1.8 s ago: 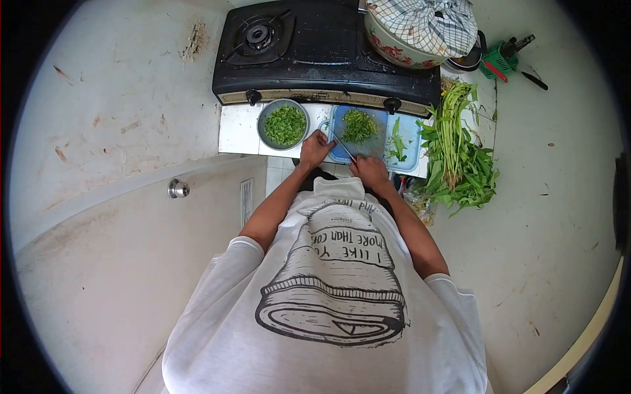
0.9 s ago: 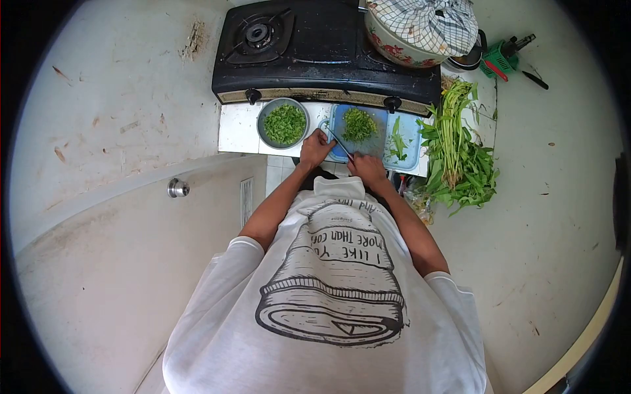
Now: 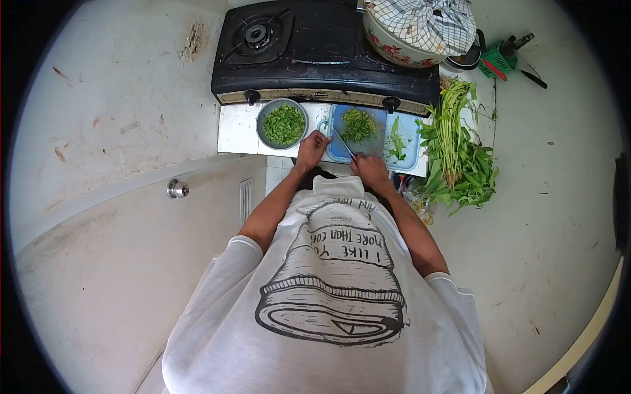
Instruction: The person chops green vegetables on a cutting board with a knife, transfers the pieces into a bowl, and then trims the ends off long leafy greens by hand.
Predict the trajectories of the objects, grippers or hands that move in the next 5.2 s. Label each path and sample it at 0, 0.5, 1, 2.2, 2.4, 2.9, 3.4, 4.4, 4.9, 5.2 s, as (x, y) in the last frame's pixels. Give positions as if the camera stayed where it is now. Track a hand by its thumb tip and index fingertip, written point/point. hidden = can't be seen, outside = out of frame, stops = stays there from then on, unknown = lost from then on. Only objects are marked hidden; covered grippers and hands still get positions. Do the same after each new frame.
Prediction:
red-handled kitchen knife: (348, 149) (359, 137) (361, 143) (417, 203) (415, 206) (413, 201) (410, 200) (452, 131) (434, 109) (418, 106)
loose long green leaves: (396, 141) (396, 141) (396, 141) (396, 141) (396, 144) (391, 139) (397, 142) (410, 145) (395, 128) (392, 126)
left hand: (330, 138)/(323, 140) (338, 132)/(340, 118) (346, 134)/(356, 119) (394, 143)/(404, 134) (396, 140)/(402, 132) (391, 130)/(393, 130) (401, 134)/(409, 126) (411, 138)/(423, 134) (393, 125)/(397, 114) (394, 128)/(400, 117)
right hand: (352, 163)/(361, 163) (361, 150)/(370, 150) (364, 154)/(373, 152) (412, 202)/(409, 211) (410, 206)/(405, 214) (408, 201)/(404, 208) (406, 200)/(403, 208) (428, 138)/(435, 143) (409, 131)/(420, 131) (399, 132)/(406, 124)

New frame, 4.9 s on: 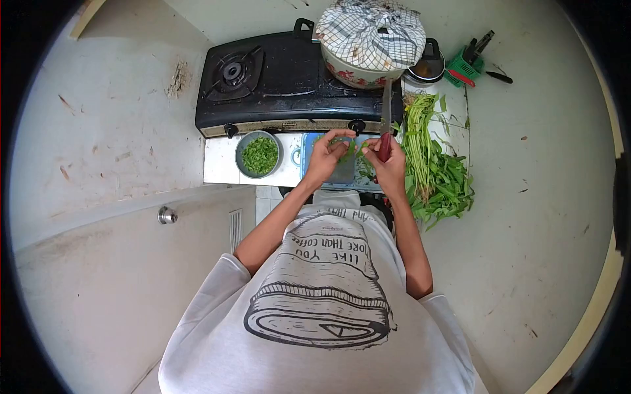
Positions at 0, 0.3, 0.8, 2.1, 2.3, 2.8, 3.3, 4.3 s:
red-handled kitchen knife: (385, 124) (371, 124) (363, 126) (345, 136) (343, 137) (343, 141) (338, 144) (330, 143)
loose long green leaves: (355, 149) (352, 146) (345, 152) (333, 163) (332, 164) (332, 166) (330, 167) (325, 166)
left hand: (349, 145)/(353, 134) (349, 148)/(355, 137) (341, 154)/(342, 140) (326, 170)/(331, 156) (327, 168)/(332, 158) (325, 171)/(331, 165) (324, 172)/(330, 167) (321, 172)/(323, 165)
right hand: (364, 149)/(375, 147) (354, 151)/(361, 143) (346, 153)/(357, 152) (339, 162)/(343, 159) (337, 163)/(341, 160) (342, 164)/(342, 162) (337, 169)/(337, 166) (330, 167)/(332, 163)

